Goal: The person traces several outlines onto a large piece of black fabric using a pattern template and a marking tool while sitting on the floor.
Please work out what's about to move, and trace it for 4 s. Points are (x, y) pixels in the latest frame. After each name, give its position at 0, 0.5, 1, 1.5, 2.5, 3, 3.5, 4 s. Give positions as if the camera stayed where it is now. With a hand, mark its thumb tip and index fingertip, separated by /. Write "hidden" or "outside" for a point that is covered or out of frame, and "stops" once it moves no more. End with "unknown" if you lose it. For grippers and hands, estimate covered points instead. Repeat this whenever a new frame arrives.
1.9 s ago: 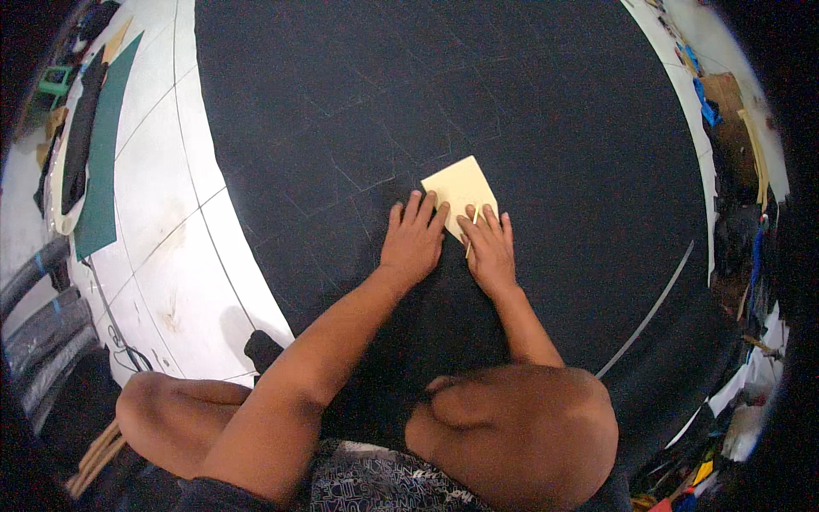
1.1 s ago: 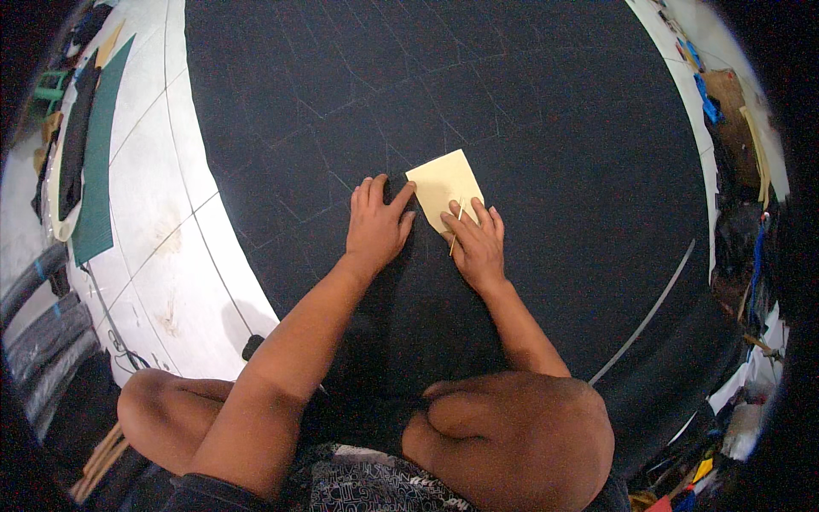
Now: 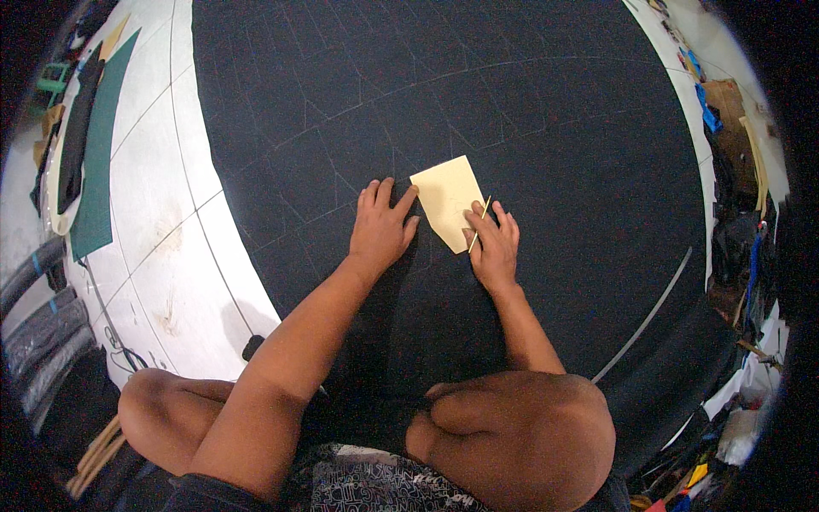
thin yellow marking pen: (479, 225) (478, 225) (478, 225) (503, 197) (468, 161) (475, 156) (479, 165) (475, 172)
left hand: (414, 219)/(413, 186) (414, 218)/(413, 186) (414, 216)/(411, 184) (456, 221)/(452, 199) (464, 231)/(459, 197) (456, 229)/(454, 199) (453, 224)/(459, 187) (454, 233)/(460, 189)
right hand: (469, 232)/(469, 212) (469, 232)/(469, 213) (469, 232)/(468, 213) (490, 213)/(490, 195) (455, 164)/(453, 160) (468, 156)/(468, 153) (474, 164)/(471, 160) (473, 174)/(471, 165)

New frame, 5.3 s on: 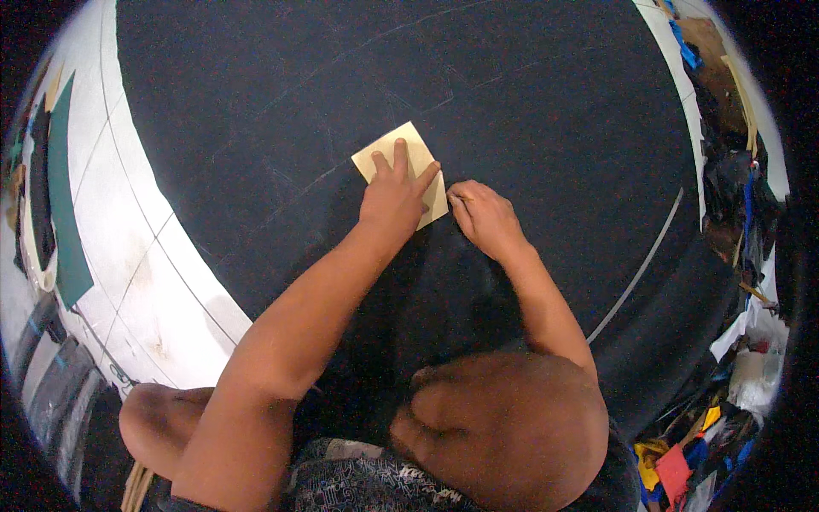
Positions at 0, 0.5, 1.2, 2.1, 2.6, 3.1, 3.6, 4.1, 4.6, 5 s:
yellow cardboard pattern template: (402, 174) (404, 173) (418, 173) (426, 173) (428, 176) (428, 176) (426, 176) (430, 177) (430, 177) (461, 128)
thin yellow marking pen: (461, 197) (470, 204) (446, 234) (428, 223) (474, 231) (468, 242) (491, 221) (495, 221) (518, 218) (495, 162)
left hand: (420, 208)/(440, 163) (423, 206)/(441, 163) (407, 187)/(448, 165) (409, 193)/(452, 171) (422, 198)/(455, 171) (430, 226)/(463, 167) (429, 228)/(463, 167) (433, 229)/(467, 166) (433, 227)/(465, 167) (358, 185)/(338, 146)
right hand: (454, 200)/(455, 192) (460, 208)/(458, 199) (439, 239)/(436, 231) (423, 226)/(421, 216) (461, 233)/(459, 225) (456, 242)/(456, 235) (483, 222)/(483, 215) (488, 221)/(489, 214) (513, 215)/(504, 202) (488, 168)/(481, 145)

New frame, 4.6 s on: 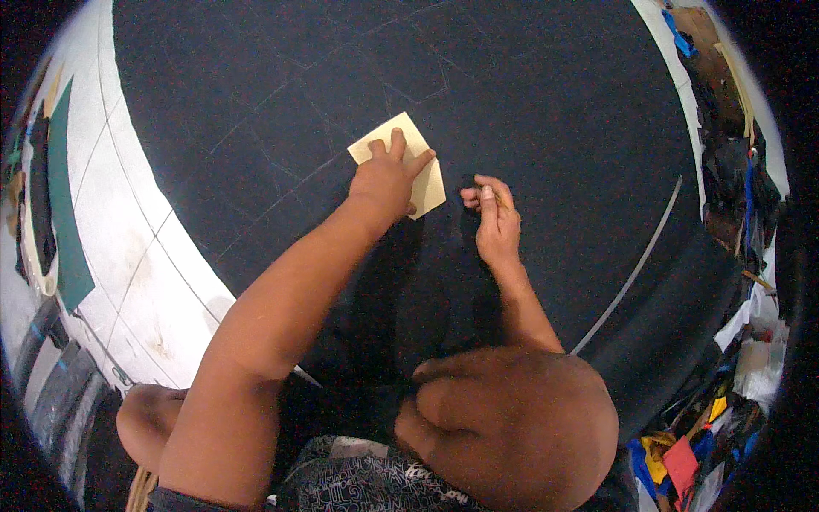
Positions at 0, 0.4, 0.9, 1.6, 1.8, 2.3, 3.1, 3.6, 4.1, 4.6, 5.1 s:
yellow cardboard pattern template: (401, 164) (428, 118) (459, 113) (476, 115) (470, 112) (466, 106) (458, 108) (439, 135) (432, 138) stops
thin yellow marking pen: (484, 195) (462, 147) (488, 136) (501, 139) (495, 136) (490, 129) (501, 104) (469, 127) (464, 127) stops
left hand: (406, 210)/(432, 152) (335, 174)/(316, 140) (329, 212)/(294, 167) (350, 214)/(312, 168) (346, 213)/(309, 167) (347, 208)/(308, 158) (339, 210)/(300, 162) (332, 212)/(295, 170) (403, 156)/(385, 130) stops
right hand: (479, 191)/(471, 182) (456, 153)/(448, 133) (480, 140)/(472, 125) (488, 142)/(486, 128) (485, 141)/(481, 125) (482, 135)/(476, 118) (487, 120)/(484, 100) (462, 152)/(455, 135) (455, 146)/(448, 129) stops

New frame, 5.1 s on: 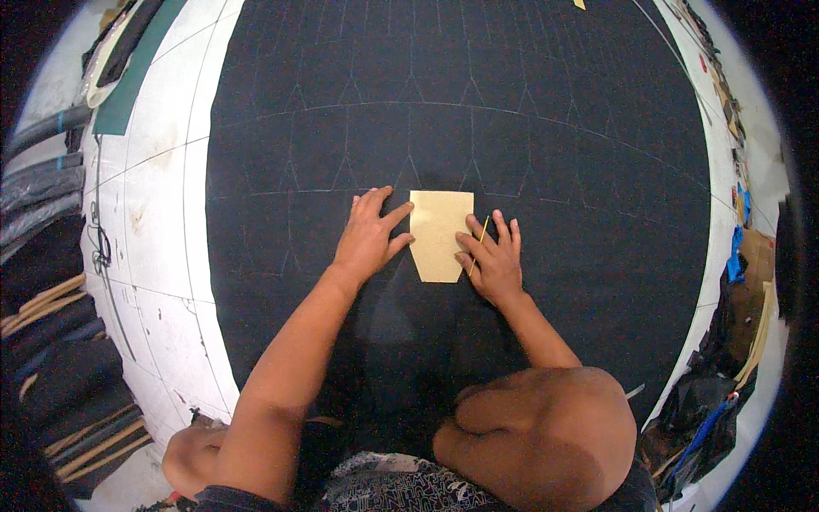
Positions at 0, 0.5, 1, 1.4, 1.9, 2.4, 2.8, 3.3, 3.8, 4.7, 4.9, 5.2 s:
thin yellow marking pen: (479, 246) (479, 244) (479, 245) (478, 245) (478, 246) (479, 245) (480, 245) (484, 244) (439, 184) (435, 188) (432, 190) (459, 193)
left hand: (408, 237)/(409, 204) (408, 236)/(409, 203) (408, 232)/(408, 201) (408, 234)/(410, 202) (408, 235)/(410, 203) (409, 234)/(410, 202) (409, 230)/(412, 203) (458, 263)/(454, 228) (466, 271)/(457, 228) stops

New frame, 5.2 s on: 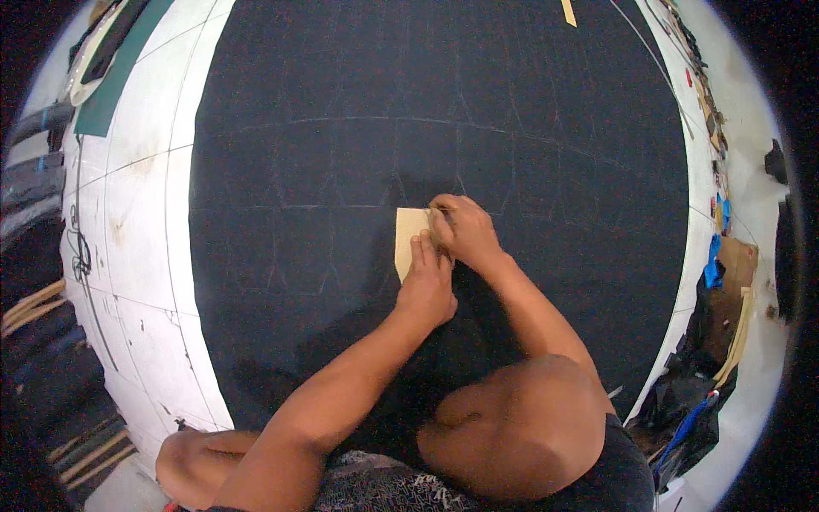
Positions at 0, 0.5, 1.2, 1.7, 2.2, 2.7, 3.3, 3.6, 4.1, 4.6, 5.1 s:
thin yellow marking pen: (443, 210) (459, 192) (478, 224) (474, 218) (467, 257) (492, 245) (520, 248) (499, 229) (474, 220) (467, 263) (471, 268)
left hand: (448, 290)/(441, 247) (453, 280)/(445, 237) (444, 286)/(435, 243) (444, 285)/(437, 243) (441, 286)/(440, 241) (441, 288)/(443, 241) (452, 286)/(443, 243) (439, 278)/(441, 240) (434, 260)/(447, 230) (440, 269)/(451, 229) (429, 271)/(449, 229)
right hand: (430, 213)/(429, 204) (460, 187)/(458, 179) (470, 223)/(469, 219) (466, 220)/(466, 211) (460, 261)/(460, 250) (486, 241)/(481, 242) (509, 244)/(502, 245) (492, 227)/(490, 222) (471, 221)/(469, 213) (462, 267)/(463, 259) (463, 271)/(463, 263)

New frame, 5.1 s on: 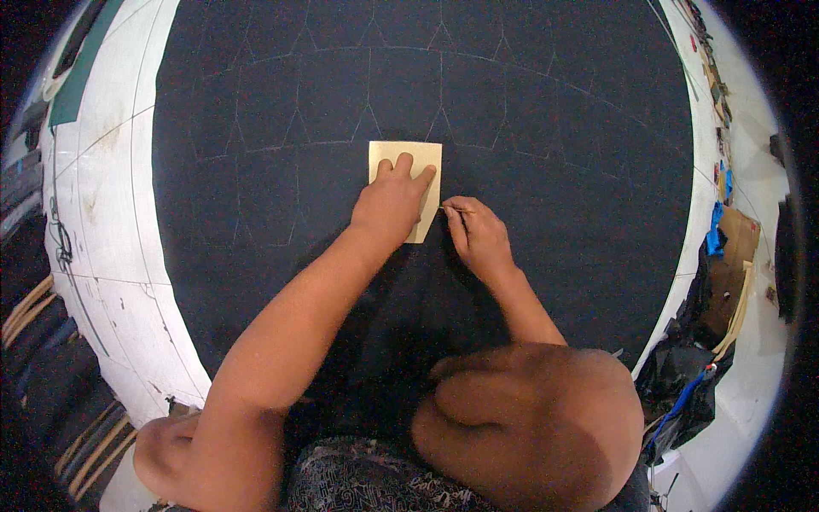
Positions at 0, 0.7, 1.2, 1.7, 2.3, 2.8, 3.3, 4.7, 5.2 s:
thin yellow marking pen: (458, 210) (443, 238) (405, 245) (407, 247) (443, 243) (459, 188) (398, 227) (422, 180) hidden
right hand: (449, 213)/(450, 205) (435, 242)/(436, 231) (403, 253)/(400, 242) (411, 252)/(409, 243) (442, 245)/(441, 237) (442, 192)/(443, 183) (394, 234)/(393, 226) (413, 176)/(406, 166) (419, 213)/(411, 190)

